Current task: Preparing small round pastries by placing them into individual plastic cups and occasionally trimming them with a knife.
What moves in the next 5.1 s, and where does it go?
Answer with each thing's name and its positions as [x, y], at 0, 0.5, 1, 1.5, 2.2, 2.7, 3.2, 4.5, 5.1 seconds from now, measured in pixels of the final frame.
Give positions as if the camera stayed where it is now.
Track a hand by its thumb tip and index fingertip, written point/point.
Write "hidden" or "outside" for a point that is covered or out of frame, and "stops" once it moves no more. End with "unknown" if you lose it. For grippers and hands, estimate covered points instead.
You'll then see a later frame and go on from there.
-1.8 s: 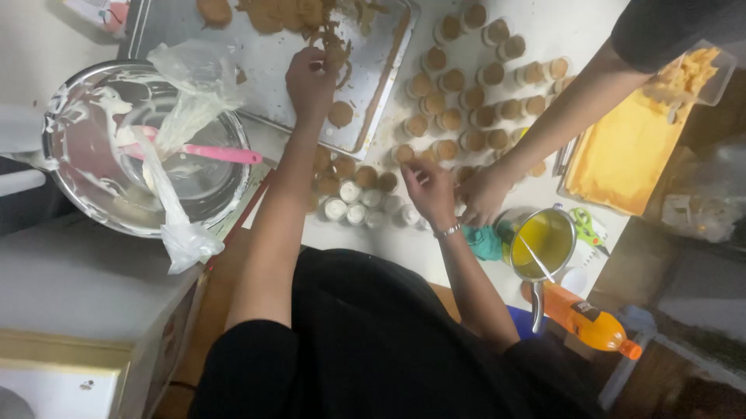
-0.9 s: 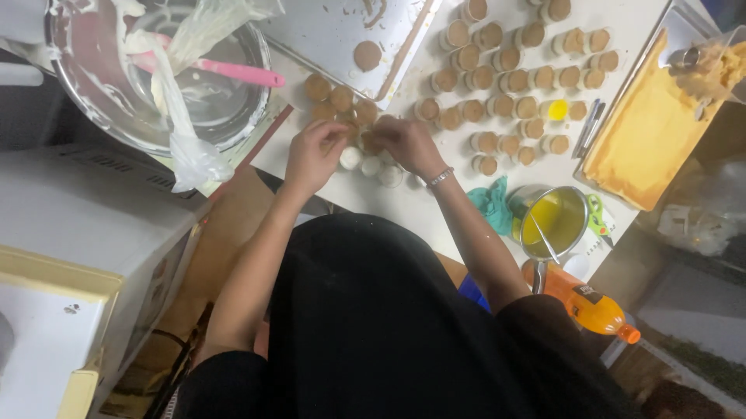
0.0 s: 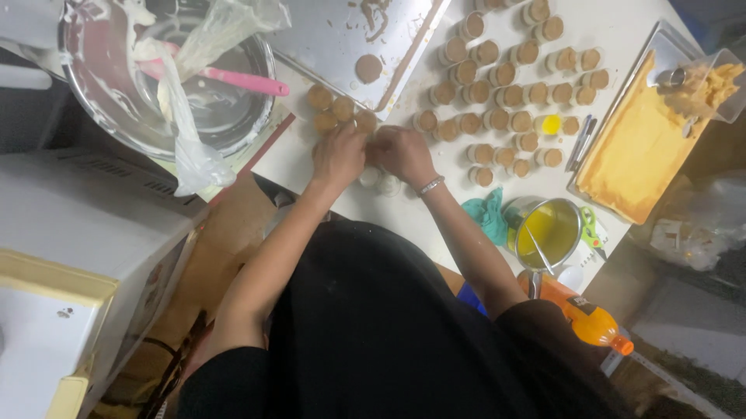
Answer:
round brown pastry disc: outside outside outside [368, 53] [324, 105] [345, 192] [346, 199] [346, 190] [359, 196]
left hand: [359, 148]/[361, 146] outside outside [371, 25]/[372, 17] [323, 78]/[322, 57] [323, 191]/[324, 189] [339, 189]/[338, 186] [339, 187]/[332, 192] [344, 182]/[352, 160]
right hand: [370, 154]/[380, 150] [381, 147]/[382, 140] [383, 136]/[388, 135] [406, 90]/[411, 79] [390, 128]/[390, 121] [354, 188]/[351, 176] [354, 187]/[351, 182] [350, 184]/[360, 180] [351, 209]/[355, 176]

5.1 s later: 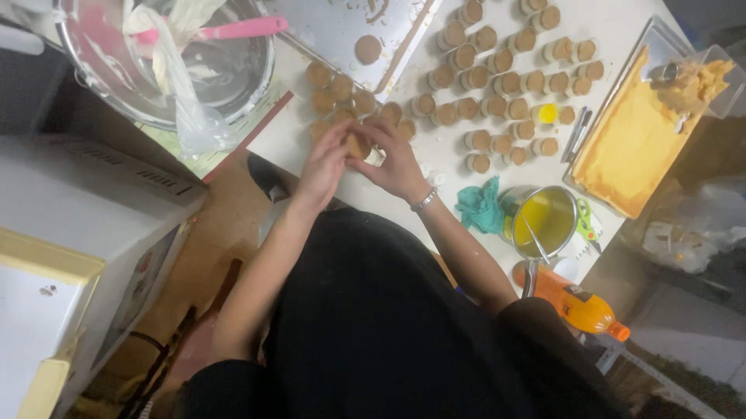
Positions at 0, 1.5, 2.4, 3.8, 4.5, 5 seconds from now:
round brown pastry disc: [358, 144] [364, 162] [365, 163] hidden [362, 169] [362, 169]
round brown pastry disc: hidden hidden hidden [403, 140] [385, 151] [390, 152]
left hand: [342, 141]/[351, 120] [361, 160]/[354, 161] [360, 160]/[350, 175] [379, 157]/[377, 137] [366, 150]/[367, 141] [378, 158]/[383, 148]
right hand: [349, 164]/[354, 127] [375, 161]/[374, 152] [373, 161]/[373, 159] [411, 148]/[415, 139] [400, 148]/[398, 139] [398, 146]/[400, 141]

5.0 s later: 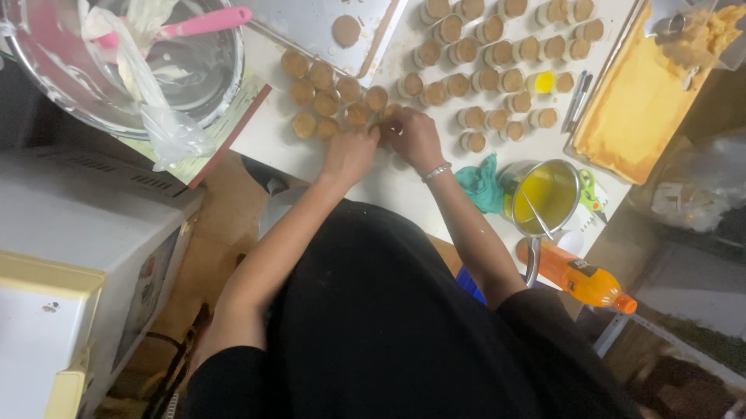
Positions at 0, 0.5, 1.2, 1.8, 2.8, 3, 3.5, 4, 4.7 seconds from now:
round brown pastry disc: hidden hidden hidden [400, 84] [352, 137] [351, 145] [368, 164] [389, 165] [379, 168]
left hand: [367, 145]/[372, 133] [369, 115]/[366, 114] outside [403, 90]/[405, 79] [353, 147]/[356, 121] [353, 152]/[352, 127] [369, 172]/[368, 154] [383, 172]/[381, 159] [370, 185]/[369, 179]
right hand: [386, 130]/[387, 125] [386, 131]/[393, 126] [405, 126]/[412, 129] [403, 102]/[410, 73] [412, 157]/[409, 147] [411, 157]/[409, 151] [411, 152]/[413, 148] [395, 173]/[392, 163] [387, 168]/[386, 162]

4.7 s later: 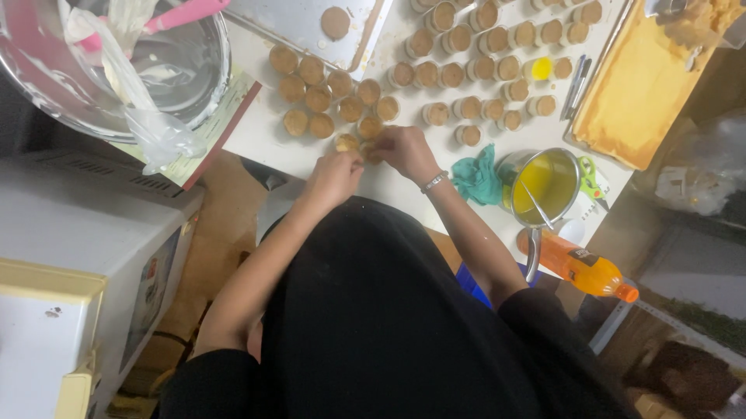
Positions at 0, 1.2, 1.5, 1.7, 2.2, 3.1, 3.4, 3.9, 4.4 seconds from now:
round brown pastry disc: [336, 22] [336, 22] [336, 22] [330, 38] [429, 151] [420, 161] stops
left hand: [361, 170]/[360, 164] [369, 159]/[366, 164] [380, 154]/[372, 159] [369, 153]/[366, 149] [401, 164]/[401, 156] [418, 172]/[419, 152] stops
right hand: [378, 152]/[377, 146] [411, 134]/[418, 133] [362, 50]/[362, 38] [330, 34]/[338, 30] [440, 151]/[442, 143] [434, 161]/[436, 157] [431, 162]/[433, 157] [430, 162]/[430, 155] [426, 167]/[435, 165]

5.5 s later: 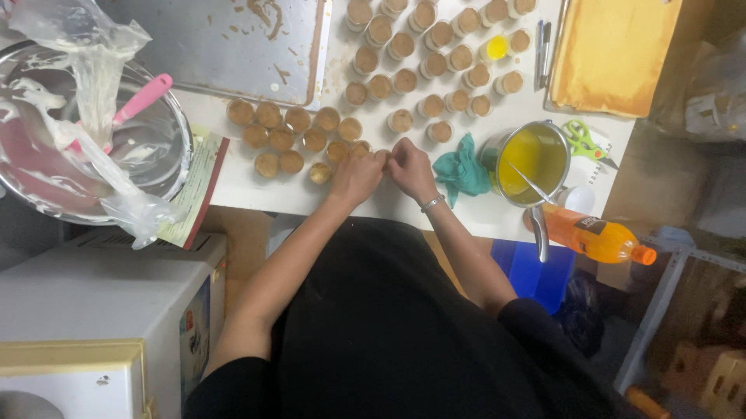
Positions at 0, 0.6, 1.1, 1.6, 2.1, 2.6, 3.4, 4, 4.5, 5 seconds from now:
left hand: [380, 164]/[384, 157] [383, 169]/[382, 156] [249, 27]/outside outside outside outside [240, 178]/[227, 149] [255, 192]/[229, 161] [266, 174]/[212, 123] [275, 182]/[223, 110]
right hand: [390, 160]/[396, 156] [387, 151]/[397, 150] [401, 144]/[404, 146] [405, 141]/[410, 145] [403, 140]/[408, 144] [403, 147]/[404, 143] [397, 177]/[393, 155] [370, 170]/[363, 137] [362, 184]/[358, 141] [359, 180]/[359, 139]

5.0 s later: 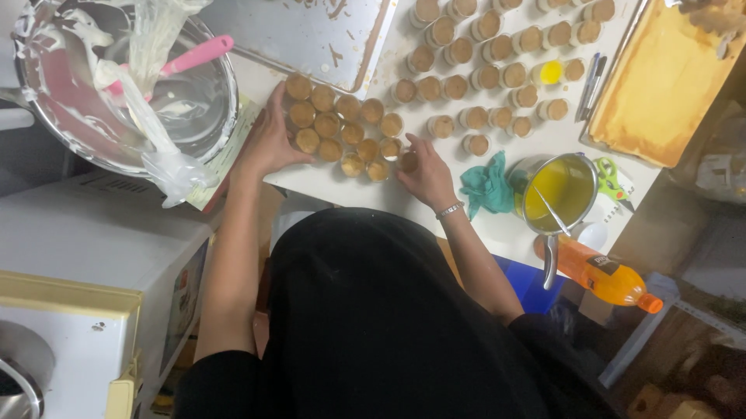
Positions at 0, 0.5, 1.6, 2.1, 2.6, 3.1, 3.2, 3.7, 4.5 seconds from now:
small plastic dessert cup: [441, 126] [441, 126] [441, 126] [441, 126] [441, 126] [425, 146] [419, 157] stops
small plastic dessert cup: [429, 88] [429, 88] [429, 88] [429, 88] [429, 88] [429, 88] [429, 88] [436, 105] [449, 105]
left hand: [315, 162]/[280, 79] [331, 172]/[273, 108] [352, 182]/[340, 157] [333, 183]/[324, 164] [358, 194]/[362, 175] [403, 92]/[404, 73] [405, 91]/[410, 71] [423, 87]/[423, 77] [429, 67]/[442, 49]
right hand: [398, 175]/[407, 134] [399, 183]/[409, 147] [389, 184]/[406, 159] [385, 167]/[411, 137] [426, 168]/[438, 146] [435, 156]/[445, 135] [435, 166]/[437, 145] [443, 116]/[444, 85] [462, 109]/[462, 88]

